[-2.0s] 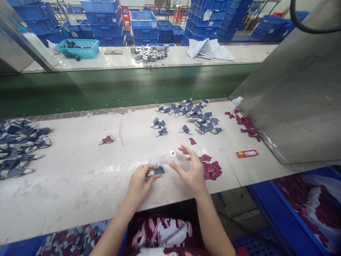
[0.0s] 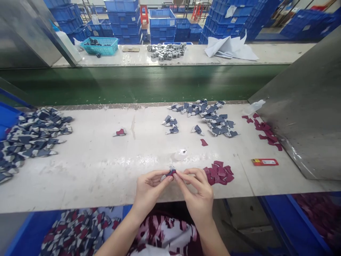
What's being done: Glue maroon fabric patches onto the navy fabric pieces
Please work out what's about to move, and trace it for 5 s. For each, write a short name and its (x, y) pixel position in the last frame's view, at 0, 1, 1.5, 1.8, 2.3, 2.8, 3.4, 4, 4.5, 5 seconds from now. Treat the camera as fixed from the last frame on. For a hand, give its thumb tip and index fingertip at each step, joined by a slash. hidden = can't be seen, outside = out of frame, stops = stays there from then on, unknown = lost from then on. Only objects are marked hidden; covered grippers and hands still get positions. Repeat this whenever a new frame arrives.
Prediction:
clear glue bottle: (181, 156) (181, 156) (181, 156) (181, 156) (181, 156) (181, 156) (181, 156) (199, 175) (193, 172) (195, 173)
navy and white fabric piece: (171, 172) (171, 182) (171, 179) (170, 178) (169, 181) (165, 179) (143, 153) (127, 135) stops
maroon fabric patch: (173, 173) hidden hidden (174, 176) (172, 178) (166, 176) (143, 152) (127, 134) stops
navy and white fabric piece: (174, 130) (174, 130) (174, 130) (174, 130) (174, 130) (174, 130) (174, 130) (169, 160) (168, 164) (167, 164)
left hand: (175, 178)/(172, 172) (178, 187)/(175, 178) (172, 184)/(173, 175) (167, 183)/(173, 170) (170, 183)/(177, 178) (166, 178)/(168, 176) (140, 133)/(140, 128) (163, 159)/(166, 158) (162, 165)/(166, 163) (163, 166)/(166, 163)
right hand: (178, 175)/(175, 172) (177, 180)/(172, 173) (176, 179)/(170, 172) (173, 179)/(173, 164) (176, 178)/(166, 181) (170, 179)/(165, 182) (170, 164)/(171, 154) (189, 171)/(190, 166) (184, 167)/(184, 165) (186, 167)/(186, 165)

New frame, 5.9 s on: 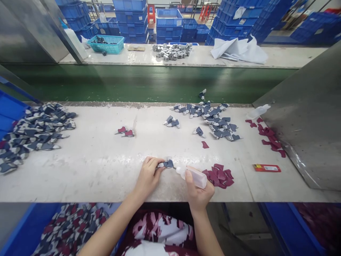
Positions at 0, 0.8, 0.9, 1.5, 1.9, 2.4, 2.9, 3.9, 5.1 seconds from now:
clear glue bottle: (196, 177) (187, 173) (187, 173) (200, 175) (191, 159) stops
navy and white fabric piece: (167, 164) (166, 165) (166, 165) (167, 165) (165, 166) (165, 166) (165, 166) (178, 172) (178, 176)
maroon fabric patch: (205, 145) (205, 145) (205, 145) (205, 145) (205, 145) (205, 145) (204, 141) (181, 177) (176, 181)
navy and white fabric piece: (202, 94) (202, 94) (202, 94) (202, 94) (202, 94) (165, 92) (165, 123) stops
left hand: (163, 166)/(166, 163) (163, 166)/(166, 164) (163, 166)/(166, 164) (162, 167)/(165, 164) (166, 135)/(167, 127) (166, 90)/(166, 90) (164, 129)/(164, 123) (179, 178)/(176, 171) (180, 185)/(177, 178)
right hand: (186, 171)/(186, 170) (179, 169)/(179, 166) (180, 169)/(179, 166) (193, 169)/(193, 168) (185, 159)/(195, 155) (202, 153)/(205, 146) (206, 144)/(202, 143) (187, 178)/(186, 176) (180, 179)/(178, 172)

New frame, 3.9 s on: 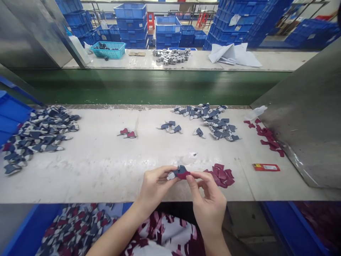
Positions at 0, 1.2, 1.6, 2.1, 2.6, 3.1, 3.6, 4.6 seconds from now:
clear glue bottle: (191, 159) (191, 159) (191, 159) (191, 159) (191, 159) (191, 159) (194, 166) (196, 175)
navy and white fabric piece: (180, 171) (180, 175) (181, 175) (176, 172) (168, 164) (134, 136) (132, 139) (132, 139)
maroon fabric patch: (183, 176) (179, 179) (178, 176) (177, 173) (168, 163) (133, 134) (132, 139) (132, 139)
navy and white fabric piece: (164, 127) (164, 127) (164, 127) (164, 127) (164, 127) (164, 127) (163, 131) (171, 166)
left hand: (181, 176)/(178, 171) (183, 183)/(179, 177) (182, 183)/(180, 177) (177, 175)/(176, 171) (169, 168)/(166, 165) (137, 135)/(138, 133) (162, 134)/(162, 132) (168, 169)/(171, 166)
right hand: (189, 176)/(188, 175) (182, 178)/(180, 171) (182, 176)/(180, 170) (177, 171)/(174, 168) (170, 168)/(166, 163) (183, 170)/(182, 164) (184, 169)/(189, 160) (188, 169)/(188, 167)

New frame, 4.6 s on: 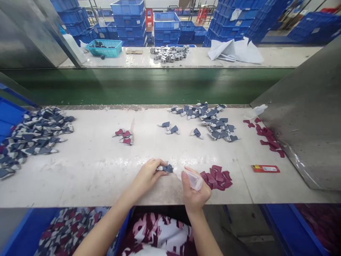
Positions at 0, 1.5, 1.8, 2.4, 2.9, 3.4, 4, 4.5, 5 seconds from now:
clear glue bottle: (192, 178) (192, 180) (189, 179) (186, 178) (192, 180) (197, 169) (182, 165) stops
navy and white fabric piece: hidden (227, 95) (227, 95) (227, 95) (227, 95) (227, 95) (227, 95) (210, 90) (172, 108)
left hand: (164, 172)/(167, 168) (166, 172)/(168, 169) (166, 173)/(167, 169) (166, 173)/(168, 169) (166, 172)/(168, 169) (165, 175)/(166, 170) (194, 101)/(192, 97) (204, 98)/(201, 95) (169, 114)/(170, 115)
right hand: (183, 172)/(184, 169) (182, 173)/(184, 171) (180, 172)/(182, 170) (178, 173)/(179, 170) (185, 174)/(184, 174) (192, 172)/(202, 170) (197, 169)/(205, 155) (214, 167)/(213, 167) (214, 165)/(216, 170)

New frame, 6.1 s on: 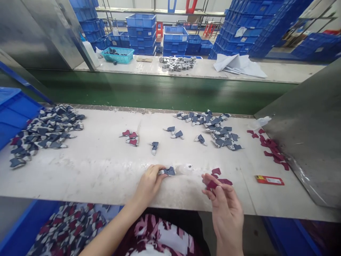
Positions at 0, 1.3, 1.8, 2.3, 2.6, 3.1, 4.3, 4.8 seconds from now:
navy and white fabric piece: (169, 171) (167, 179) (167, 180) (168, 183) (168, 187) (170, 186) (169, 186) (163, 187)
maroon fabric patch: (212, 186) (168, 182) (169, 183) (172, 187) (171, 192) (173, 192) (171, 185) (165, 185)
left hand: (163, 173)/(167, 170) (160, 183)/(166, 178) (166, 186)/(167, 180) (169, 188)/(168, 179) (169, 191)/(166, 174) (168, 193)/(167, 177) (166, 187)/(169, 181) (163, 186)/(165, 184)
right hand: (217, 187)/(215, 189) (169, 184)/(172, 184) (170, 185)/(171, 187) (175, 188)/(173, 179) (174, 190)/(171, 185) (176, 187)/(172, 180) (172, 187)/(175, 178) (170, 188)/(164, 186)

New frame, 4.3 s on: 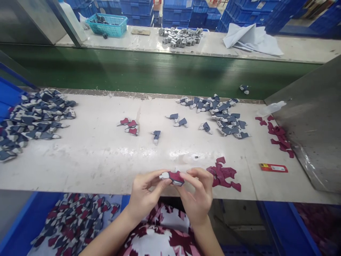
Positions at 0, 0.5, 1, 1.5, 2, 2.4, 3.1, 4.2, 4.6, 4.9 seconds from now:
clear glue bottle: (192, 160) (192, 160) (192, 160) (189, 159) (223, 168) (230, 185) (203, 176) (207, 180) (200, 177) (198, 175)
navy and white fabric piece: (173, 178) (166, 177) (122, 140) stops
maroon fabric patch: (175, 176) (169, 176) (120, 138) stops
navy and white fabric piece: (245, 89) (245, 89) (245, 89) (245, 89) (223, 80) (181, 148) (173, 162) stops
left hand: (171, 179)/(174, 173) (167, 178)/(169, 175) (113, 130)/(109, 117) (195, 80)/(206, 75) (212, 87)/(211, 83) (174, 149)/(176, 147) (168, 163)/(172, 161) stops
right hand: (176, 178)/(181, 170) (174, 179)/(168, 179) (224, 169)/(225, 164) (178, 173)/(178, 162) (205, 176)/(213, 171) (212, 180)/(218, 174) (195, 170)/(195, 167) (199, 174)/(200, 173) (191, 172)/(193, 169) (190, 171)/(192, 167)

